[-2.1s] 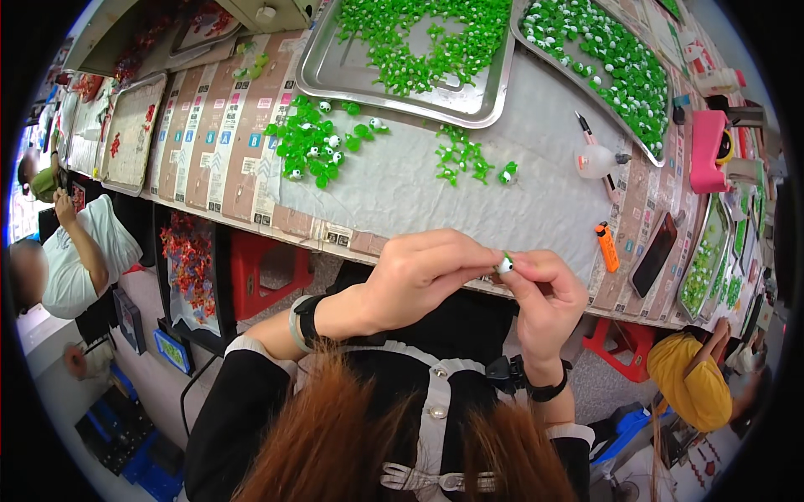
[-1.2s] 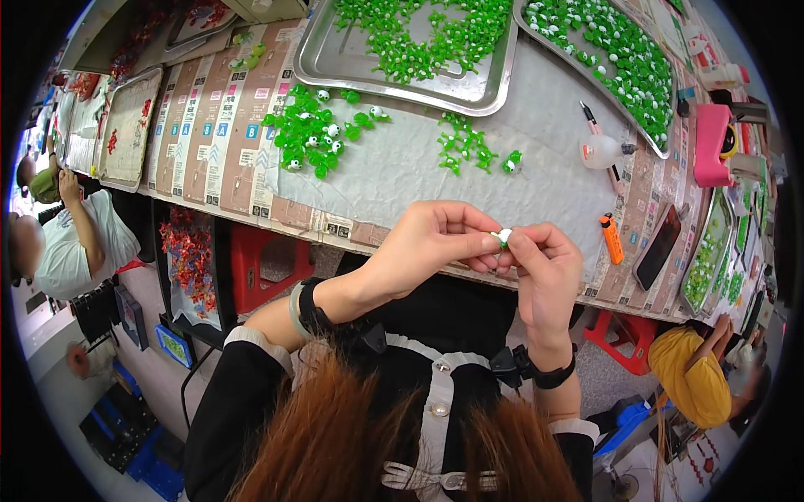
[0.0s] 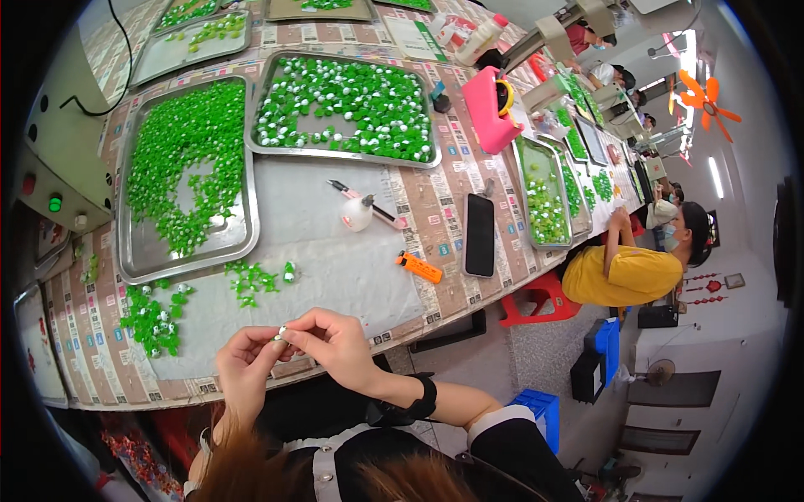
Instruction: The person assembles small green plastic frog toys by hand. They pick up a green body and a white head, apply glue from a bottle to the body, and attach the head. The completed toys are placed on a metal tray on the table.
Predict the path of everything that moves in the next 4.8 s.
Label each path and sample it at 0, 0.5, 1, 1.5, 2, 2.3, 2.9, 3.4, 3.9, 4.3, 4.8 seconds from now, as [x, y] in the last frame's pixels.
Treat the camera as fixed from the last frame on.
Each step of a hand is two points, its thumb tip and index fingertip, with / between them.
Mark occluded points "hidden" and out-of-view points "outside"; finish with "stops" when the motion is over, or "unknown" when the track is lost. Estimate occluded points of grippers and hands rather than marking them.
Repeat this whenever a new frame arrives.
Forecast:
green and white frog toy: [280, 335] [291, 334] [287, 340] [282, 340] [283, 344] [241, 340] [182, 331] stops
green frog body: hidden hidden hidden hidden hidden hidden [249, 300] [264, 322] [260, 317] [262, 321] [265, 323]
translucent glue bottle: [358, 213] [358, 213] [358, 213] [358, 213] [358, 213] [358, 213] [365, 209] [326, 309] [318, 321] [319, 344] [318, 342]
left hand: [277, 341]/[279, 334] [287, 341]/[288, 334] [291, 349]/[286, 335] [287, 352]/[282, 341] [301, 365]/[292, 357] [234, 337]/[228, 328] [251, 304]/[247, 295] [251, 331]/[263, 316] [247, 327]/[257, 315] [248, 331]/[258, 321] [249, 332]/[261, 324]
right hand: [291, 334]/[287, 332] [304, 332]/[299, 329] [315, 334]/[316, 312] [313, 340]/[301, 322] [313, 346]/[299, 324] [327, 320]/[324, 289] [360, 218]/[369, 197] [343, 322]/[334, 289] [341, 332]/[339, 296] [340, 360]/[367, 311] [336, 355]/[362, 311]

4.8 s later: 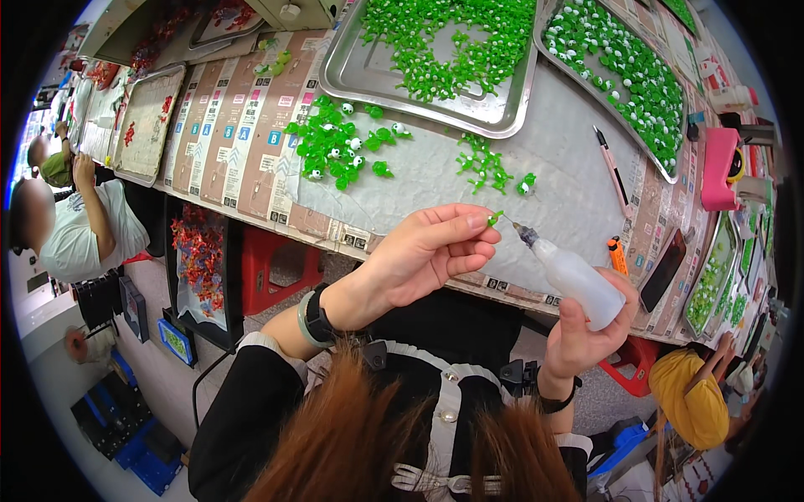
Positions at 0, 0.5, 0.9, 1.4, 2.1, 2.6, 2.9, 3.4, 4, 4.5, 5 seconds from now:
green frog body: [494, 218] [490, 220] [490, 220] [492, 224] [481, 211] [485, 223] [493, 240] [503, 252] [511, 265] [521, 272] [512, 263]
white and green frog head: [524, 188] [524, 188] [524, 188] [524, 188] [524, 188] [523, 193] [523, 242] [516, 254] [517, 265] [527, 273] [521, 261]
translucent glue bottle: [578, 282] [586, 286] [577, 282] [577, 281] [598, 180] [591, 178] stops
left hand: [470, 217]/[487, 216] [472, 221]/[483, 209] [472, 222]/[481, 207] [474, 224]/[484, 210] [463, 214]/[477, 210] [470, 221]/[479, 219] [480, 239]/[487, 232] [485, 253]/[492, 246] [493, 267]/[501, 257] [500, 275]/[511, 265] [502, 262]/[510, 253]
right hand: [561, 300]/[606, 275] [580, 305]/[614, 277] [572, 300]/[601, 280] [567, 299]/[601, 279] [589, 182]/[612, 174] [525, 200]/[523, 189] [532, 251]/[529, 229] [521, 262]/[524, 241] [517, 278]/[526, 268] [523, 284]/[532, 276] [527, 267]/[530, 260]

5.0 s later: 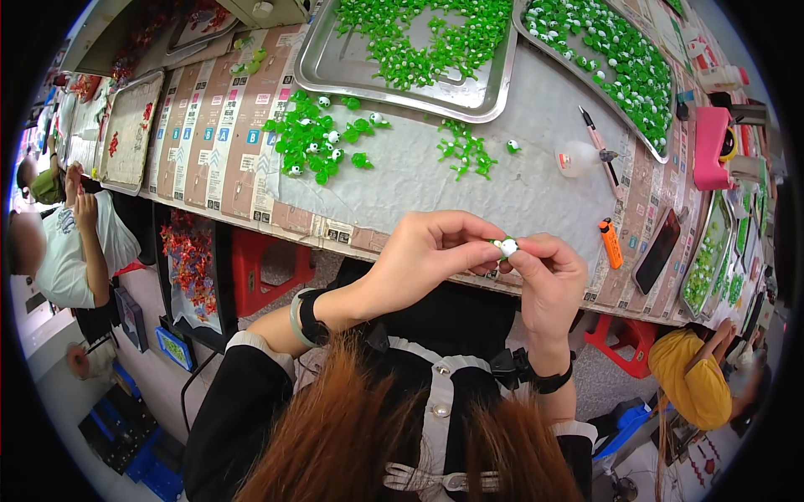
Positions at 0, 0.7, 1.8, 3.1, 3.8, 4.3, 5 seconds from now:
left hand: [489, 250]/[497, 239] [489, 245]/[494, 241] [489, 269]/[500, 250] [487, 254]/[497, 238] [492, 250]/[503, 238] [365, 162]/[365, 148] [458, 183]/[453, 171]
right hand: [515, 254]/[518, 246] [512, 244]/[508, 241] [520, 269]/[523, 259] [523, 252]/[522, 232] [527, 250]/[519, 235] [655, 242]/[684, 243] [644, 227]/[676, 217]

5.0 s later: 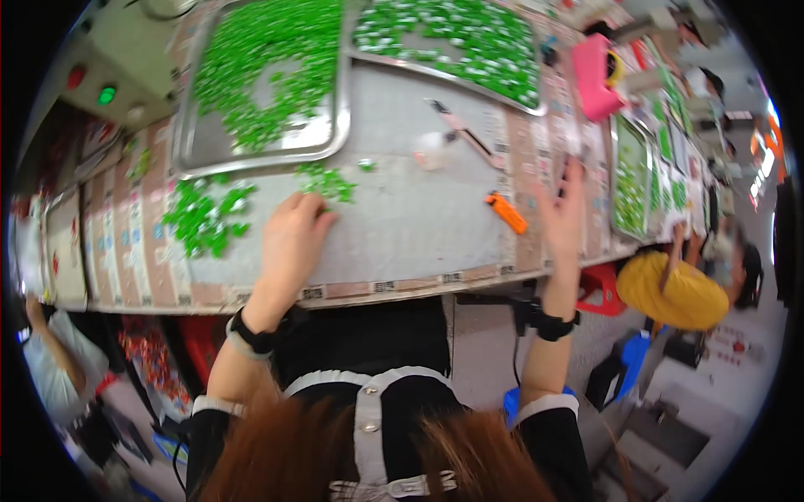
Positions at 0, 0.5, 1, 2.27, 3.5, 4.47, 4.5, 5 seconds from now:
green frog body: hidden [312, 232] [329, 233] [341, 238] [338, 245] [310, 236] [315, 237] [331, 242]
white and green frog head: [367, 164] [367, 164] [367, 164] [367, 164] [367, 164] [367, 164] [367, 164] [375, 208]
translucent glue bottle: [433, 151] [424, 145] [416, 215] [412, 262] [405, 270] [425, 144] stops
left hand: [330, 217]/[321, 208] [300, 234]/[310, 223] [316, 238]/[326, 231] [321, 246]/[334, 239] [323, 254]/[327, 239] [301, 244]/[308, 234] [302, 243]/[309, 235] [316, 246]/[325, 238]
right hand: [535, 184]/[569, 160] [406, 163]/[436, 129] [413, 230]/[417, 202] [413, 283]/[452, 239] [419, 289]/[458, 244] [444, 159]/[454, 136] [432, 168]/[436, 145] [381, 214]/[371, 203]

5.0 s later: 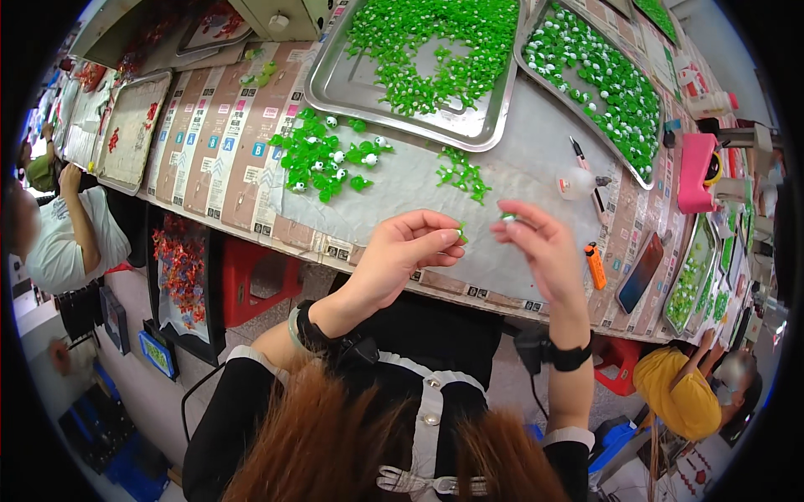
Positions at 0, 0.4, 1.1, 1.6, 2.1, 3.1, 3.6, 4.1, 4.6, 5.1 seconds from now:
green frog body: [461, 233] [484, 250] [489, 263] [494, 272] [495, 268] [488, 264] [491, 265] [499, 273] [498, 273] [491, 267]
white and green frog head: [509, 218] [496, 253] [495, 263] [501, 271] [503, 264] [494, 259] [499, 262] [508, 268] [507, 270] [502, 263]
left hand: [446, 232]/[455, 228] [468, 251]/[474, 244] [473, 268]/[479, 255] [476, 277]/[489, 260] [486, 269]/[496, 258] [481, 261]/[486, 259] [485, 269]/[491, 256] [485, 277]/[495, 260] [482, 277]/[490, 266] [486, 281]/[482, 261]
right hand: [512, 226]/[504, 212] [503, 259]/[503, 243] [497, 273]/[500, 261] [501, 278]/[509, 273] [510, 267]/[514, 261] [506, 255]/[502, 260] [510, 264]/[511, 262] [513, 275]/[519, 265] [511, 276]/[518, 267] [506, 279]/[512, 250]

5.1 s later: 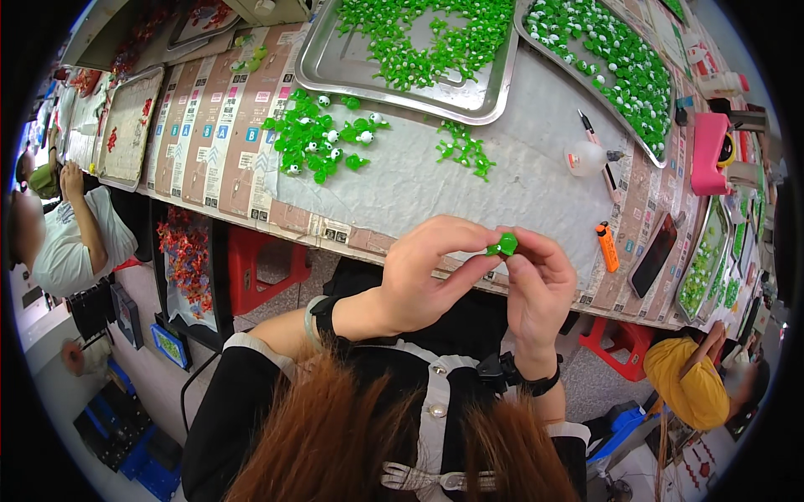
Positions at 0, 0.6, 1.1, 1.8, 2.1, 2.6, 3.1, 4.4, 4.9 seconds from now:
translucent glue bottle: [587, 158] [587, 158] [587, 158] [589, 155] [676, 189] hidden hidden hidden hidden
handful of frog heads: hidden hidden hidden hidden hidden hidden [614, 75] [569, 167] [578, 168]
left hand: [490, 264]/[485, 242] [486, 258]/[484, 253] [401, 128]/[402, 116] [563, 86]/[557, 82] [582, 60]/[579, 56] [585, 26]/[568, 6] [616, 45]/[604, 39] [586, 154]/[579, 150] [564, 159]/[570, 148]
right hand: [513, 261]/[518, 230] [511, 261]/[517, 231] [624, 232]/[634, 212] [565, 163]/[579, 144] [661, 184]/[665, 184] [646, 99]/[667, 90] [634, 66]/[635, 75] [596, 156]/[585, 147] [571, 158]/[573, 151]

